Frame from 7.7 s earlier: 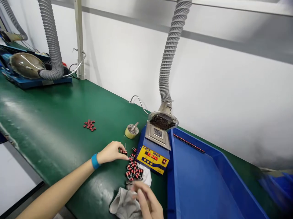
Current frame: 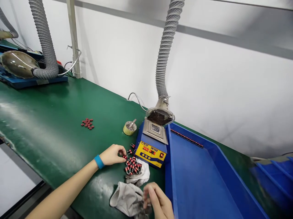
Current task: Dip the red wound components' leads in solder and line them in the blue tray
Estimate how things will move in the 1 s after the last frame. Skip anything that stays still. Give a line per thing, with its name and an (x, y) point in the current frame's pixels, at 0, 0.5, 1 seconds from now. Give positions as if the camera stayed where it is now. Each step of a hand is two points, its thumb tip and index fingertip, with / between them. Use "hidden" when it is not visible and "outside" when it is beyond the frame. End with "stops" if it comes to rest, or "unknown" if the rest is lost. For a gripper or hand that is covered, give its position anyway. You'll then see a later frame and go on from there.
pair of red wound components: (124, 157) (138, 175) (135, 181)
left hand: (125, 161)/(125, 157) (133, 174)/(135, 154) (130, 152)/(131, 156)
right hand: (148, 182)/(142, 186) (140, 176)/(139, 169) (136, 186)/(137, 178)

